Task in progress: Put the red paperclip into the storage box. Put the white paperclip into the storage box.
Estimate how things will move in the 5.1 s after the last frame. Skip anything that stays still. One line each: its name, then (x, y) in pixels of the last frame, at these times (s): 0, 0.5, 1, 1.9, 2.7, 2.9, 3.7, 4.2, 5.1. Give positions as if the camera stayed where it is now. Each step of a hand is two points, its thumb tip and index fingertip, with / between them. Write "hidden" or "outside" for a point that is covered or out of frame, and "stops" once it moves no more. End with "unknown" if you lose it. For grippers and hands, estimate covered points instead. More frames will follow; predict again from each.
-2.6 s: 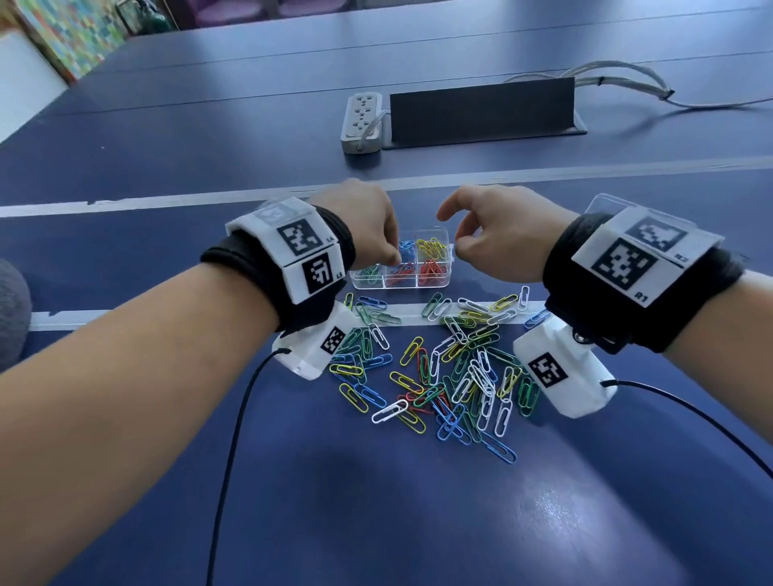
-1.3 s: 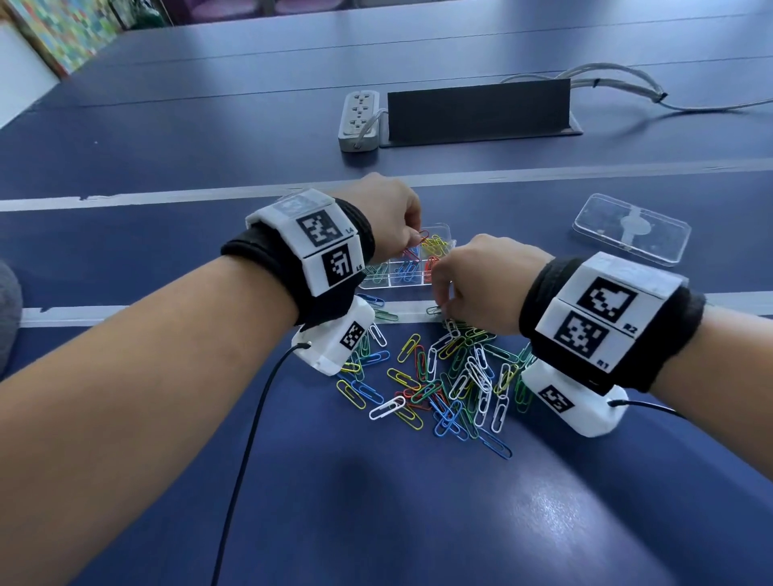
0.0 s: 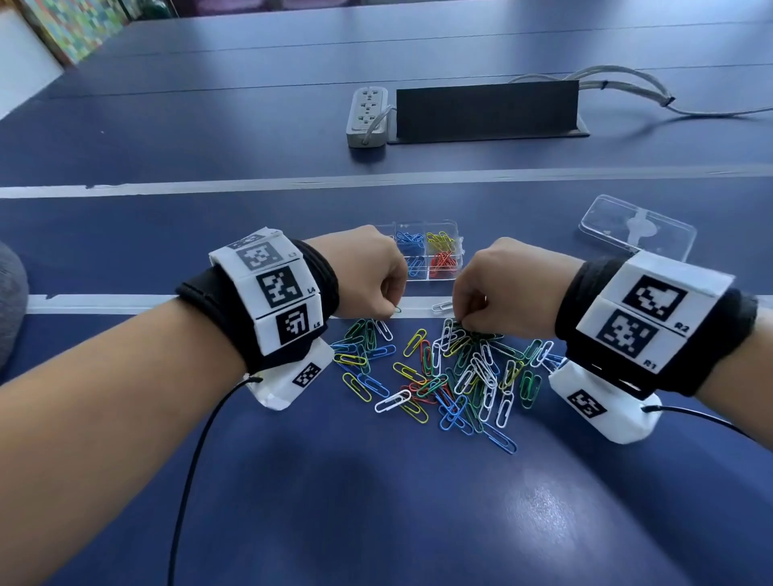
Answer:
left hand: (392, 301)/(391, 308) (351, 271)/(368, 289) (369, 306)/(379, 303) (346, 295)/(352, 315) (358, 336)/(351, 330) (355, 339)/(349, 333) (350, 315)/(345, 312) (350, 244)/(367, 240) (356, 263)/(359, 261)
right hand: (464, 310)/(457, 321) (471, 286)/(458, 303) (476, 337)/(484, 332) (381, 309)/(392, 313) (369, 325)/(374, 319) (369, 322)/(380, 320) (372, 248)/(367, 231) (385, 206)/(352, 217) (385, 278)/(378, 277)

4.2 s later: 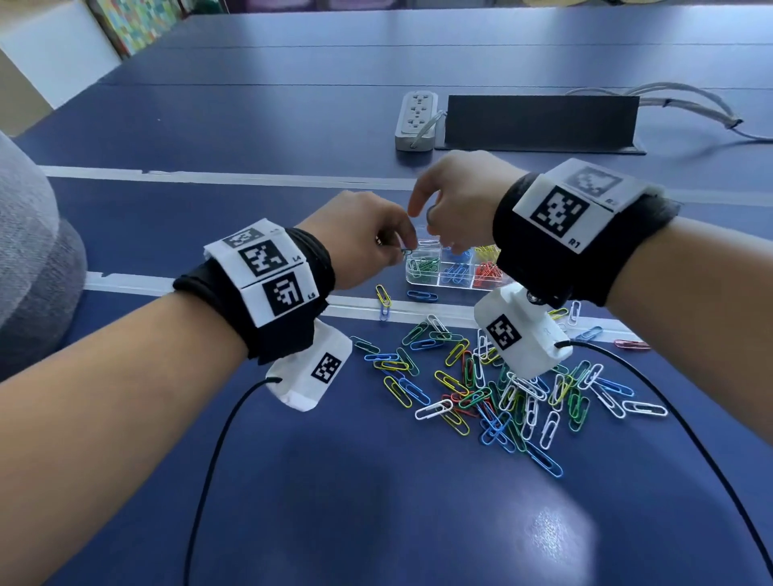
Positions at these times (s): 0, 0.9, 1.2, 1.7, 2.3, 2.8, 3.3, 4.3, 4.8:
left hand: (400, 248)/(417, 245) (405, 268)/(408, 266) (388, 317)/(408, 307) (391, 307)/(389, 310) (389, 357)/(400, 345) (394, 345)/(393, 346) (438, 266)/(444, 256) (393, 316)/(393, 314) (387, 367)/(396, 355)
right hand: (440, 213)/(405, 221) (432, 285)/(422, 283) (421, 294)/(420, 292) (426, 328)/(427, 339) (420, 356)/(438, 350) (437, 342)/(410, 351) (463, 224)/(445, 221) (432, 306)/(430, 311) (409, 373)/(426, 373)

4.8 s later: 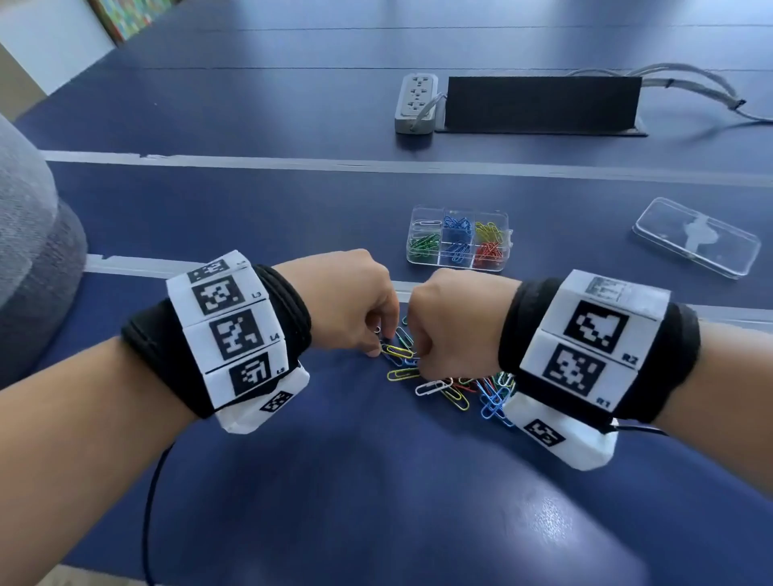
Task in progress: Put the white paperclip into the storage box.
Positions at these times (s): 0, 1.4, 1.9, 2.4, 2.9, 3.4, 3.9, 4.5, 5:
left hand: (388, 345)/(397, 334) (395, 325)/(393, 328) (397, 326)/(395, 328) (446, 320)/(458, 333) (465, 353)/(462, 355) (462, 345)/(471, 343) (474, 352)/(471, 359) (464, 330)/(437, 326) (464, 342)/(450, 328)
right hand: (410, 350)/(427, 349) (482, 374)/(500, 381) (474, 371)/(491, 371) (491, 415)/(479, 391) (514, 368)/(523, 378) (570, 380)/(552, 400) (539, 440)/(550, 425) (565, 378)/(613, 405) (594, 345)/(639, 369)

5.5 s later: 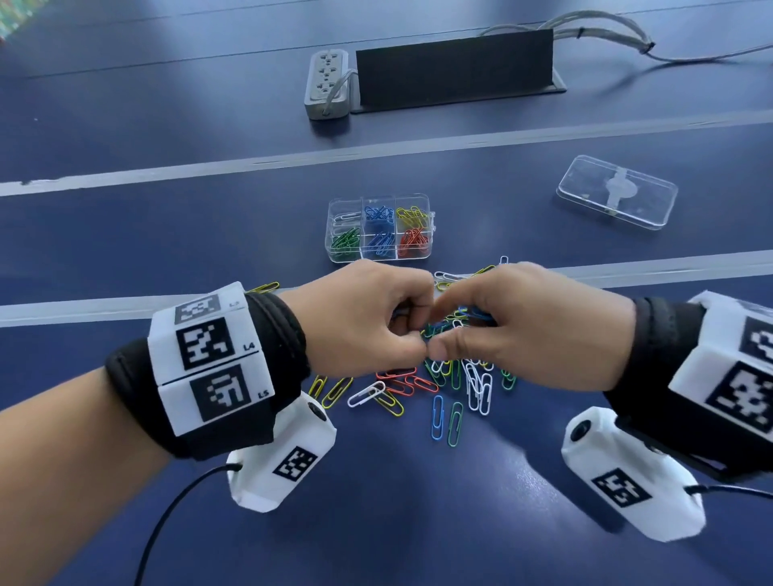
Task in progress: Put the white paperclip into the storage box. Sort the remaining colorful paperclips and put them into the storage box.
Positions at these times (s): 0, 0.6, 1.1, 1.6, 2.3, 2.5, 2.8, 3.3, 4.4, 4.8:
blue paperclip: (437, 417) (437, 417) (437, 417) (440, 421) (421, 392) (416, 384) stops
left hand: (424, 338)/(414, 332) (394, 343)/(378, 332) (388, 331)/(395, 324) (451, 405)/(470, 405) (446, 380)/(433, 388) (430, 326)/(419, 338) (384, 270)/(395, 265) (381, 219)/(409, 208) (355, 234)/(372, 222) (422, 296)/(429, 297)
right hand: (413, 339)/(415, 328) (438, 333)/(440, 323) (539, 299)/(511, 315) (525, 336)/(537, 331) (538, 315)/(549, 327) (531, 266)/(534, 303) (471, 236)/(471, 256) (399, 168)/(379, 177) (388, 190)/(382, 198) (482, 241)/(468, 256)

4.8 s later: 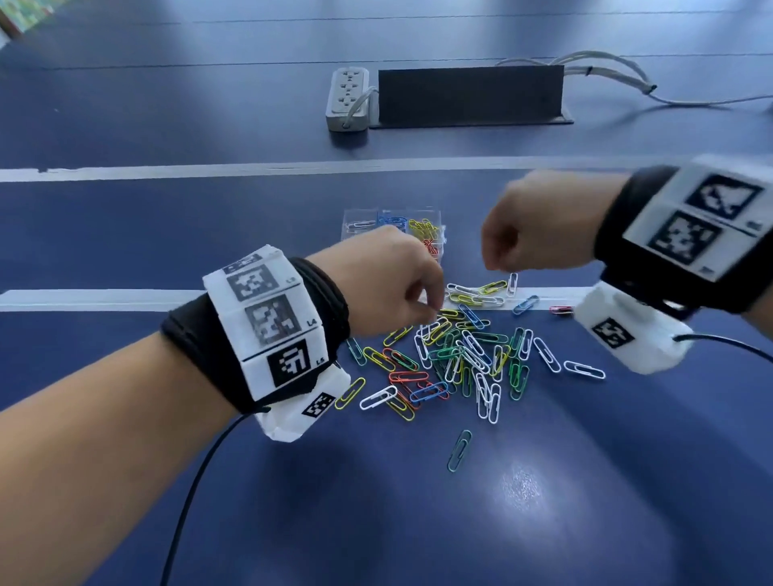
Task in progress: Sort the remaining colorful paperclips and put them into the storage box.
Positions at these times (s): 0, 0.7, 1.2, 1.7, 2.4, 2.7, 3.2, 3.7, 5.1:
left hand: (438, 306)/(444, 308) (472, 308)/(465, 312) (430, 312)/(450, 335) (437, 377)/(442, 378) (380, 222)/(402, 228) (387, 227)/(409, 240) (372, 214)/(401, 204) (333, 271)/(343, 269) (381, 395)/(372, 400)
right hand: (497, 257)/(482, 270) (530, 309)/(516, 310) (527, 306)/(503, 301) (490, 321)/(487, 341) (475, 342)/(483, 344) (482, 340)/(501, 341) (427, 219)/(399, 230) (388, 209)/(381, 214) (396, 304)/(382, 295)

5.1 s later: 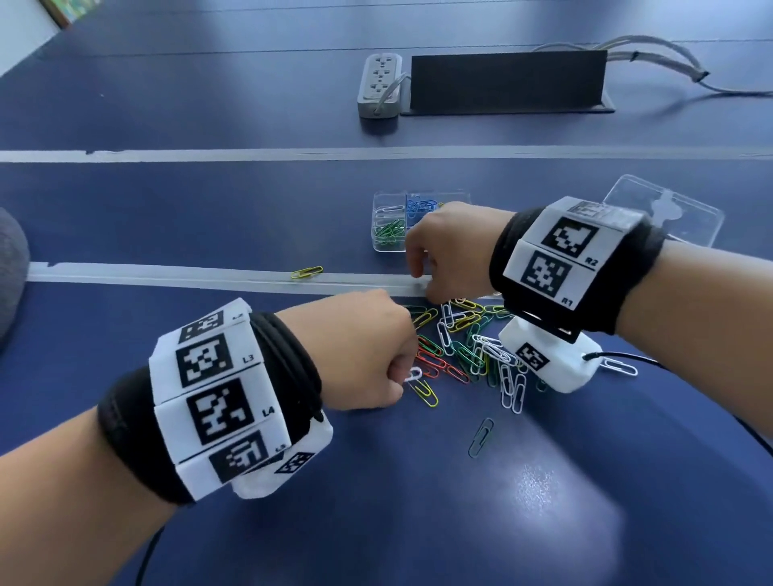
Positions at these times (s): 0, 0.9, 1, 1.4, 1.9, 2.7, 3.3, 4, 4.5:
left hand: (403, 377)/(394, 381) (421, 322)/(426, 319) (427, 305)/(446, 298) (446, 283)/(459, 283) (451, 303)/(452, 304) (416, 295)/(448, 297) (448, 330)/(454, 332) (454, 315)/(452, 314) (449, 307)/(450, 305)
right hand: (421, 290)/(407, 280) (463, 293)/(442, 288) (460, 291)/(446, 289) (495, 252)/(467, 253) (498, 279)/(494, 279) (506, 245)/(480, 260) (477, 274)/(480, 275) (434, 193)/(443, 204) (379, 185)/(375, 169)

